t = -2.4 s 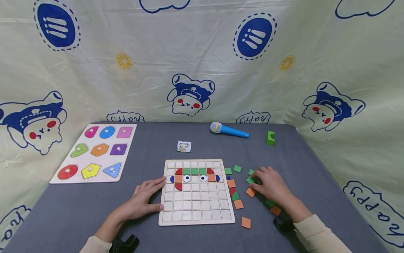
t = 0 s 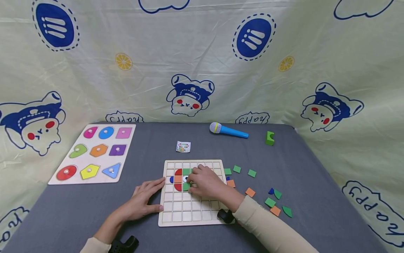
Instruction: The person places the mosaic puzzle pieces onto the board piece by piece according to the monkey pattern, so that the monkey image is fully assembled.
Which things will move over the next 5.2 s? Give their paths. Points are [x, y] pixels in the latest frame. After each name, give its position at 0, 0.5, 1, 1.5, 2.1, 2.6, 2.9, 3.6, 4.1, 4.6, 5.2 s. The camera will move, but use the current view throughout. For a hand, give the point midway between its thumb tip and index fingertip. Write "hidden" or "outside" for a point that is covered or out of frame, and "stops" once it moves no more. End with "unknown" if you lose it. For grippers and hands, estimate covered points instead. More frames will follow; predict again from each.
green square tile: [252, 173] [252, 173] [252, 173] [252, 173] [252, 173] [252, 173] [249, 173] [219, 184] [206, 186] stops
right hand: [196, 185] [196, 186] [222, 177] [250, 173] [259, 173] [259, 174] [257, 173] [227, 184] [214, 185] [212, 186] [215, 184]

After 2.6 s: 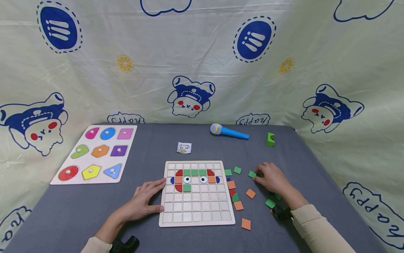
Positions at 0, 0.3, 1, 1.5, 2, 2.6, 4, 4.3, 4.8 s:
green square tile: [252, 174] [250, 174] [220, 185] [206, 187] stops
right hand: [260, 175] [257, 174] [228, 185] [215, 186] [213, 187] [216, 185] [257, 193] [256, 195] [243, 194]

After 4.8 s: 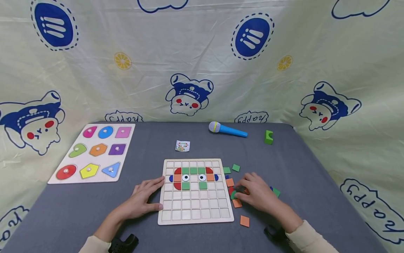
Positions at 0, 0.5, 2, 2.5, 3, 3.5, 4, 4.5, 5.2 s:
orange square tile: [250, 190] [250, 190] [250, 190] [250, 190] [252, 199] stops
red quarter-circle tile: [230, 190] [230, 191] [242, 193] [241, 192] [245, 201] [245, 205] [242, 217] [242, 218] [223, 190]
right hand: [241, 191] [239, 196] [251, 192] [248, 191] [251, 201] [252, 199] [248, 209] [245, 216] [227, 190]

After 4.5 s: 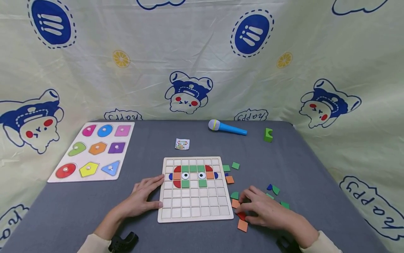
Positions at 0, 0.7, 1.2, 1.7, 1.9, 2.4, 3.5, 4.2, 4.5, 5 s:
red quarter-circle tile: [242, 216] [222, 188] [212, 182] stops
green quarter-circle tile: [276, 190] [276, 190] [276, 190] [276, 190] [276, 190] [276, 190] [276, 190] [275, 188] [268, 184] [227, 182]
right hand: [245, 213] [227, 188] [217, 181] [216, 181] [216, 181] [223, 179] [281, 186] [281, 186] [273, 184] [234, 182]

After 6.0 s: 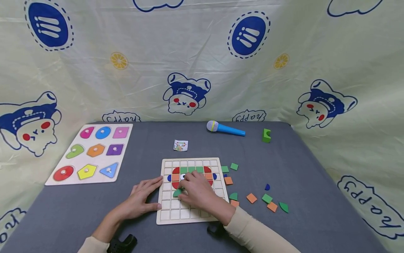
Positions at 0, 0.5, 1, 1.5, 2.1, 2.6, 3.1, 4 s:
orange square tile: [251, 198] [251, 198] [251, 198] [251, 198] [251, 198] [252, 198] [251, 198] [212, 194]
right hand: [187, 191] [184, 192] [184, 193] [200, 191] [243, 192] [257, 197] [258, 197] [220, 195]

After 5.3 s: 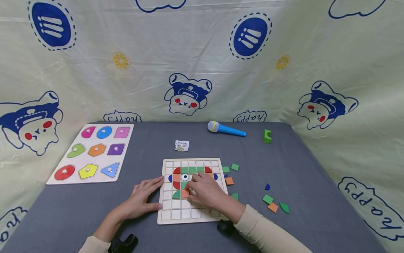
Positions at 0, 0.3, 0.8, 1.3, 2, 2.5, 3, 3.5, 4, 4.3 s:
orange square tile: [235, 205] [235, 205] [235, 205] [235, 205] [235, 205] [235, 205] [222, 202] [201, 194] [195, 194] [194, 194]
right hand: [194, 193] [194, 193] [214, 190] [243, 207] [244, 207] [245, 206] [232, 201] [212, 193] [205, 192] [205, 192]

